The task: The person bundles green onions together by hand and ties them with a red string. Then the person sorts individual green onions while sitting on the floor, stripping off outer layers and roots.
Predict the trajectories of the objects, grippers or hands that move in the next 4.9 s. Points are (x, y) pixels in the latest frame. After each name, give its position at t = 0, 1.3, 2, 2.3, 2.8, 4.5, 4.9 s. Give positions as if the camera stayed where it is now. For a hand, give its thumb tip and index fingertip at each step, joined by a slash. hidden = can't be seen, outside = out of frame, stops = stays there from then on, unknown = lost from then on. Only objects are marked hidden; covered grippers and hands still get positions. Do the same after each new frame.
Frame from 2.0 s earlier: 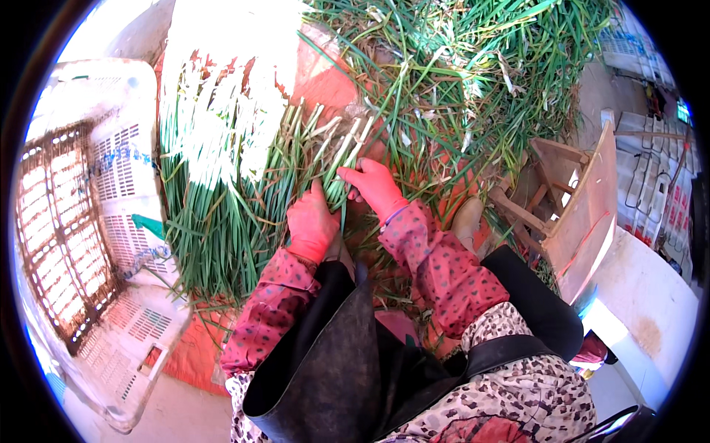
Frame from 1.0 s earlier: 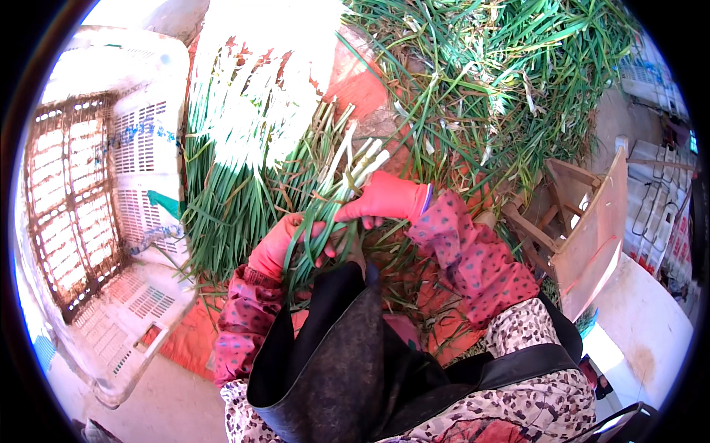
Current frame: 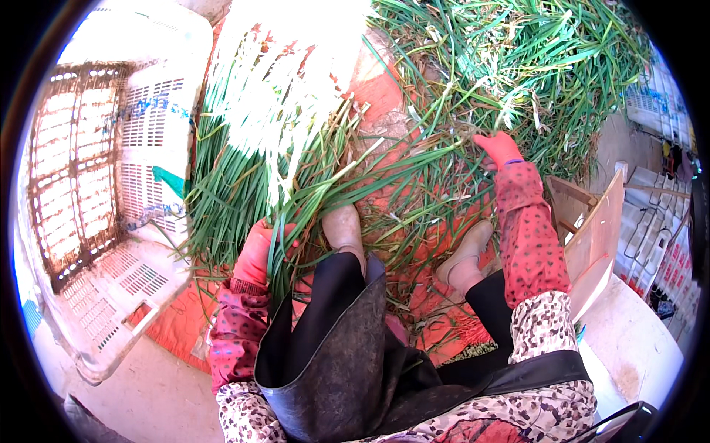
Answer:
bunch of green onions: (286, 210) (348, 203) (326, 203) (324, 206) (357, 215) (542, 151) (387, 110)
left hand: (293, 226)/(297, 218) (337, 228)/(341, 221) (331, 224)/(333, 225) (330, 222)/(338, 219) (345, 208)/(357, 186) (605, 166)/(591, 104) outside
right hand: (477, 132)/(479, 133) (406, 143)/(398, 137) (353, 193)/(348, 182) (436, 166)/(428, 168) (392, 150)/(391, 156) (601, 101)/(586, 86) (367, 202)/(360, 154)

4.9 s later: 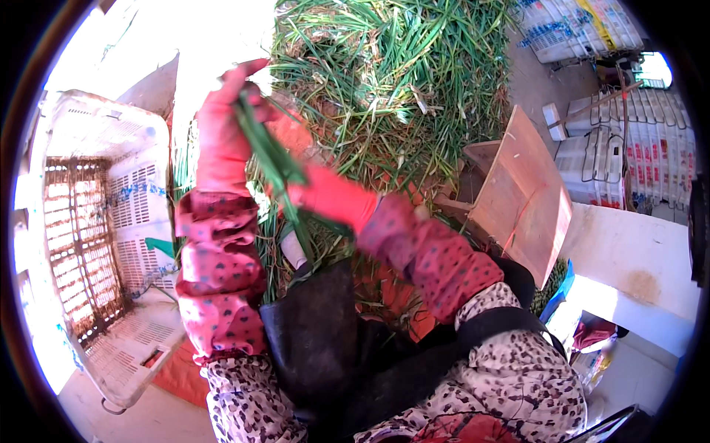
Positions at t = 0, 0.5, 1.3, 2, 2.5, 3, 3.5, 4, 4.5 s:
bunch of green onions: (266, 150) (267, 208) (314, 212) (222, 239) (237, 241) (275, 216) (282, 221) (287, 230) (245, 247)
left hand: (226, 77)/(245, 72) (268, 165)/(277, 165) (332, 187)/(339, 187) (221, 203)/(230, 205) (234, 210)/(243, 213) (285, 202)/(283, 200) (297, 210)/(302, 205) (299, 229)/(298, 226) (248, 227)/(251, 231)
right hand: (277, 208)/(271, 183) (341, 166)/(344, 177) (380, 154)/(379, 163) (392, 76)/(396, 78) (265, 187)/(274, 192) (316, 189)/(318, 197) (396, 107)/(396, 101) (300, 215)/(293, 209) (288, 190)/(294, 179)

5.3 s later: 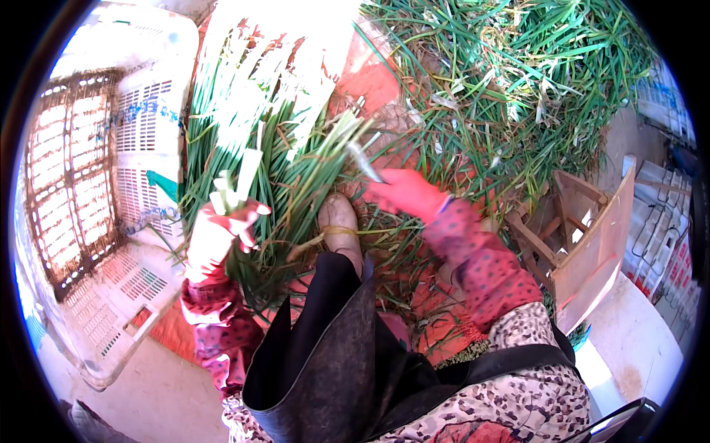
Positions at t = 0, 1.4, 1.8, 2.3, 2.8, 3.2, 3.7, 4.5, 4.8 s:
bunch of green onions: (238, 227) (372, 123) (352, 152) (345, 162) (344, 168) (334, 172) (320, 180) (347, 154) (335, 146)
left hand: (253, 206)/(259, 207) (389, 135)/(392, 117) (378, 123)/(379, 120) (369, 129)/(373, 128) (366, 134)/(369, 130) (357, 144)/(362, 142) (344, 151)/(348, 149) (364, 163)/(353, 148) (352, 152)/(351, 140)
right hand: (371, 195)/(370, 197) (431, 113)/(420, 102) (398, 110)/(396, 109) (398, 129)/(393, 133) (380, 144)/(380, 147) (444, 120)/(440, 124) (347, 112)/(331, 97) (393, 140)/(396, 137) (386, 142)/(390, 139)

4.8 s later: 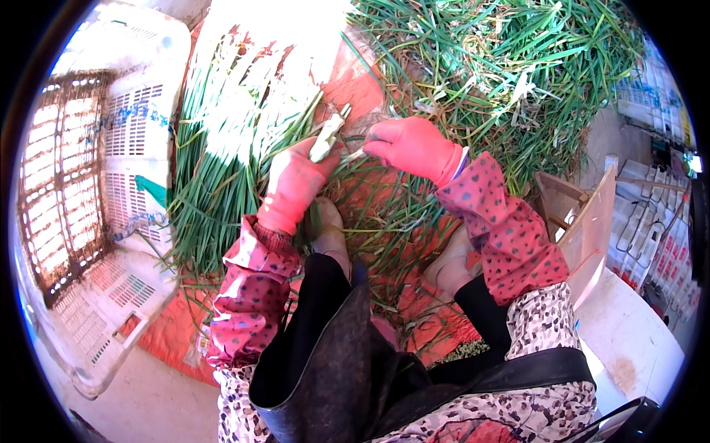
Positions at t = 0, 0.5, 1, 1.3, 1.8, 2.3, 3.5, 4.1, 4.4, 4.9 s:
bunch of green onions: (321, 153) (328, 158) (302, 158) (265, 205) (271, 188) (322, 207) (293, 191) (269, 190) (282, 192) (295, 184)
left hand: (337, 158)/(336, 147) (342, 165)/(336, 154) (319, 160)/(311, 147) (273, 172)/(279, 171) (284, 185)/(285, 185) (328, 210)/(321, 210) (309, 192)/(306, 185) (285, 176)/(286, 169) (299, 185)/(298, 182) (308, 180)/(304, 179)
right hand: (371, 148)/(374, 145) (346, 150)/(349, 155) (494, 112)/(489, 105) (410, 120)/(398, 103) (360, 128)/(364, 128) (340, 197)/(343, 192) (380, 152)/(380, 151) (324, 145)/(326, 146) (328, 156)/(328, 156) (325, 121)/(326, 121)

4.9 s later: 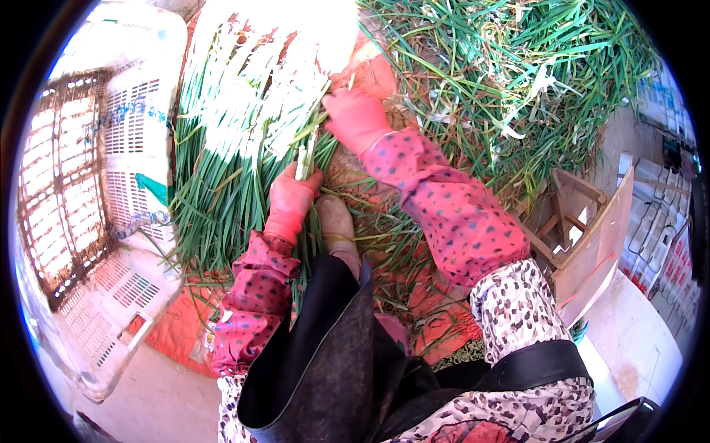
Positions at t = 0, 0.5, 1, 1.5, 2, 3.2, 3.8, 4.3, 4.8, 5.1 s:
bunch of green onions: (303, 177) (324, 179) (304, 190) (316, 174) (293, 180) (380, 157) (426, 422) (374, 436) outside outside
left hand: (317, 173)/(313, 172) (333, 176)/(321, 172) (314, 187)/(312, 180) (336, 179)/(330, 164) (311, 184)/(307, 164) (494, 129)/(477, 82) (483, 427)/(515, 388) (411, 437)/(441, 426) outside/(494, 439) outside/(493, 439)
right hand: (334, 111)/(335, 111) (399, 65)/(410, 65) (356, 146)/(352, 144) (350, 124)/(345, 126) (349, 137)/(349, 134) (645, 177)/(620, 153) outside unknown

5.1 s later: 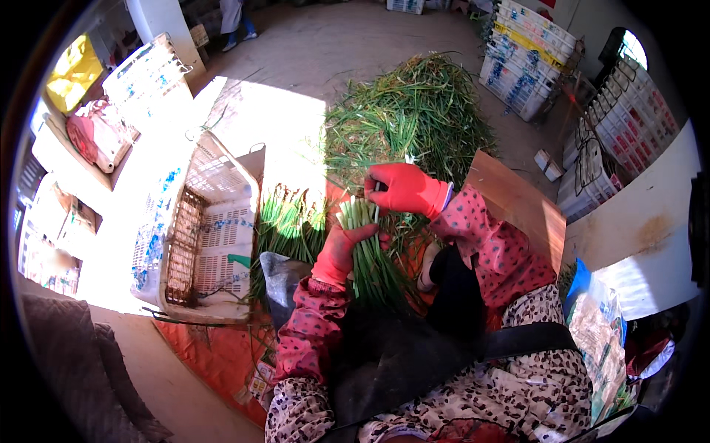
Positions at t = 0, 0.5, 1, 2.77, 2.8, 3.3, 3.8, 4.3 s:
bunch of green onions: (366, 246) (379, 253) (388, 268) (426, 211) (429, 211) (382, 260) (344, 289) (321, 327)
left hand: (373, 227)/(378, 215) (390, 249)/(396, 235) (387, 230)/(393, 221) (393, 256)/(385, 249) (389, 256)/(380, 249) (387, 266)/(405, 271) (359, 332)/(365, 330) (317, 388)/(323, 383)
right hand: (372, 199)/(372, 191) (385, 180)/(382, 186) (356, 235)/(353, 216) (438, 145)/(453, 143) (443, 145)/(457, 144) (380, 301)/(386, 290) (365, 304)/(354, 297) (453, 215)/(446, 206)

